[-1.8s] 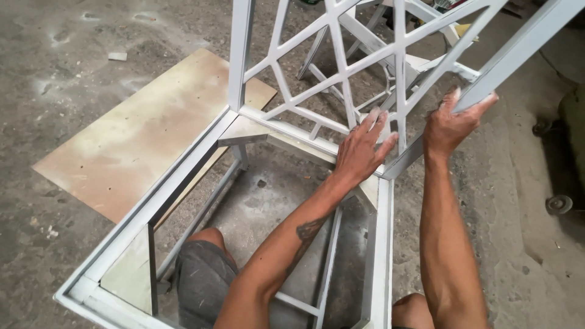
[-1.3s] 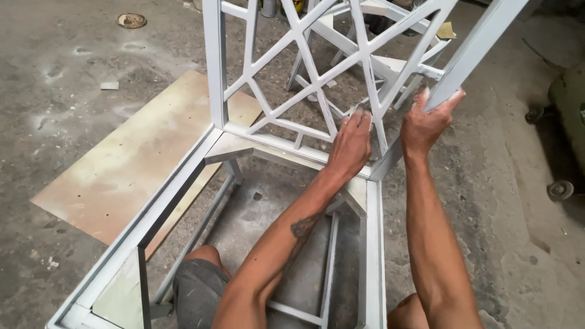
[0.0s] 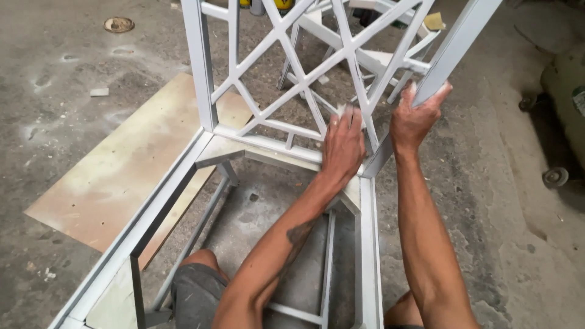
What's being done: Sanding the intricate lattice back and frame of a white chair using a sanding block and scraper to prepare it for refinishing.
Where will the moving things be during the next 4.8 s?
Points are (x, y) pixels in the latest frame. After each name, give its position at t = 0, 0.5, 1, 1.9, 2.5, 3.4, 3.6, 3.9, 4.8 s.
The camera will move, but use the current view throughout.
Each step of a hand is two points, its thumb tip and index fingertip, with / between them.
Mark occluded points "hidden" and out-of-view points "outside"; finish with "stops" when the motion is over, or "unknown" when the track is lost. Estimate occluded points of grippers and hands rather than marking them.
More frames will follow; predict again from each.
small gray piece of sandpaper: (347, 115) (351, 128) (352, 128) (348, 145) (349, 154) (378, 99) (370, 106) (372, 133) (382, 89)
left hand: (359, 133)/(359, 108) (350, 141)/(358, 119) (352, 145)/(357, 120) (352, 144)/(351, 141) (317, 157)/(315, 174) (201, 163)/(182, 149) (200, 162)/(182, 148) stops
right hand: (413, 85)/(431, 77) (411, 85)/(435, 76) (411, 83)/(441, 74) (353, 172)/(358, 145) (347, 172)/(340, 159) (369, 98)/(374, 104) (364, 103)/(371, 110) (364, 129)/(368, 139) (372, 97)/(376, 101)

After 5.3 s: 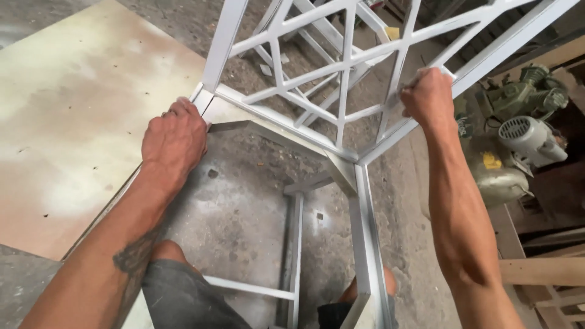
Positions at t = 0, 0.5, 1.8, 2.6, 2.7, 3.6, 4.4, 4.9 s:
small gray piece of sandpaper: (416, 80) (415, 84) (407, 68) (403, 89) (404, 86) (400, 151) (387, 161) (407, 83)
left hand: (189, 120)/(181, 99) (192, 120)/(185, 100) (190, 120)/(183, 99) (193, 124)/(183, 100) (193, 125)/(183, 101) (211, 125)/(187, 97) (390, 161)/(383, 167) (403, 92)/(396, 98)
right hand: (407, 88)/(405, 95) (407, 88)/(406, 95) (405, 84)/(407, 85) (392, 105)/(396, 99) (402, 100)/(402, 98) (405, 156)/(394, 157) (382, 159)/(379, 150) (352, 170)/(348, 177)

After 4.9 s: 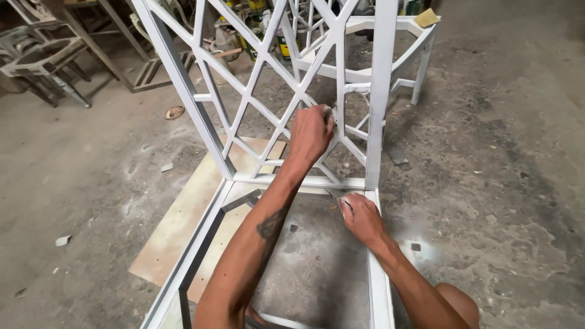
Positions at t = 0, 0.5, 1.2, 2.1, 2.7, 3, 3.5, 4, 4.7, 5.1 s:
small gray piece of sandpaper: (330, 114) (333, 118) (328, 115) (330, 109) (332, 147) (332, 146) (344, 203) (362, 161) (351, 140) (352, 141)
left hand: (331, 123)/(329, 130) (339, 130)/(338, 122) (333, 125)/(336, 122) (334, 119)/(337, 107) (334, 153)/(328, 123) (335, 163)/(330, 155) (343, 192)/(334, 198) (319, 210)/(316, 209) outside/(383, 282) outside/(385, 283)
right hand: (340, 202)/(343, 209) (341, 201)/(341, 203) (347, 203)/(347, 206) (349, 199)/(348, 203) (349, 199)/(351, 202) (349, 199)/(349, 202) (335, 212)/(345, 205) (356, 171)/(355, 176) (357, 155)/(351, 137) (353, 152)/(351, 133)

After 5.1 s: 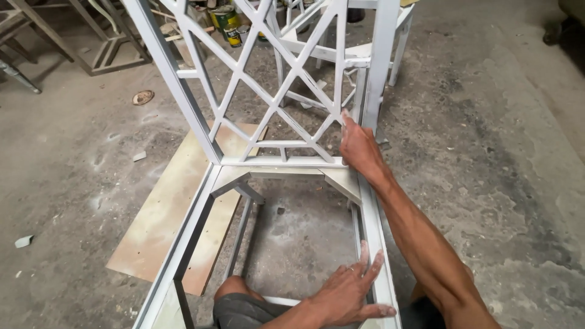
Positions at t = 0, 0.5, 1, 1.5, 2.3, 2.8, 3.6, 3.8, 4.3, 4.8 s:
small gray piece of sandpaper: (345, 117) (353, 129) (355, 130) (354, 132) (357, 174) (363, 127) (348, 136) (352, 154) (347, 143) (357, 134)
left hand: (395, 311)/(382, 252) (392, 313)/(382, 254) (392, 310)/(381, 251) (394, 310)/(385, 251) (356, 173)/(353, 169) (228, 166)/(202, 161) (203, 178)/(207, 187) (204, 178)/(207, 187) (202, 189)/(208, 189) (202, 192)/(209, 194)
right hand: (346, 128)/(344, 110) (359, 142)/(354, 125) (356, 139)/(350, 127) (355, 147)/(353, 136) (360, 187)/(360, 182) (358, 135)/(365, 131) (351, 135)/(349, 141) (354, 158)/(351, 150) (359, 148)/(351, 146) (383, 132)/(353, 135)

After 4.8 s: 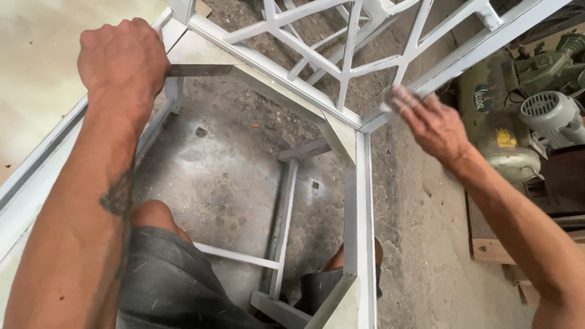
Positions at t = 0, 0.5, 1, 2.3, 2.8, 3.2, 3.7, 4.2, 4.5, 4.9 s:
small gray piece of sandpaper: (393, 98) (384, 104) (422, 89) (386, 88) (379, 97) (395, 87) (379, 100) (412, 126) (362, 134) (392, 100)
left hand: (132, 55)/(141, 65) (136, 52)/(144, 59) (134, 57)/(142, 59) (137, 51)/(144, 55) (143, 53)/(146, 51) (133, 57)/(141, 60) (140, 50)/(141, 50) (212, 56)/(197, 25) (364, 141)/(356, 157) (404, 106)/(386, 107)
right hand: (419, 112)/(393, 98) (409, 119)/(380, 104) (424, 99)/(431, 88) (383, 91)/(406, 91) (378, 95)/(393, 105) (386, 94)/(412, 93) (375, 98)/(390, 108) (418, 133)/(401, 144) (360, 142)/(350, 154) (381, 154)/(382, 148)

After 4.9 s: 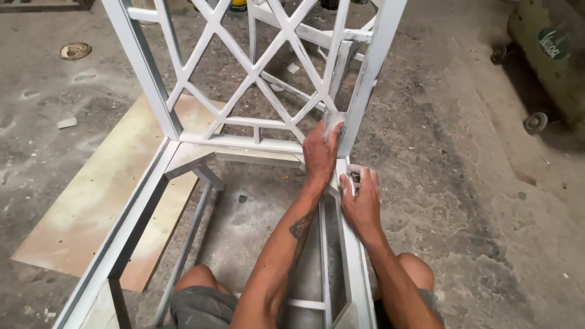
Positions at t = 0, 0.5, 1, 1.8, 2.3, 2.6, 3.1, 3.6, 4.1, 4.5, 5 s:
small gray piece of sandpaper: (333, 123) (338, 122) (331, 135) (336, 121) (325, 102) (331, 108) (326, 90) (335, 46) (335, 67) (330, 78) (344, 21)
left hand: (343, 124)/(334, 130) (345, 126)/(338, 131) (336, 137)/(330, 141) (349, 119)/(337, 133) (340, 100)/(334, 122) (344, 106)/(335, 131) (343, 90)/(325, 118) (351, 42)/(335, 75) (351, 61)/(325, 93) (339, 77)/(337, 97) (354, 32)/(339, 19)
right hand: (346, 172)/(350, 165) (345, 174)/(349, 169) (347, 175)/(348, 167) (350, 177)/(349, 172) (348, 178)/(348, 177) (350, 178)/(349, 177) (348, 178)/(347, 178) stops

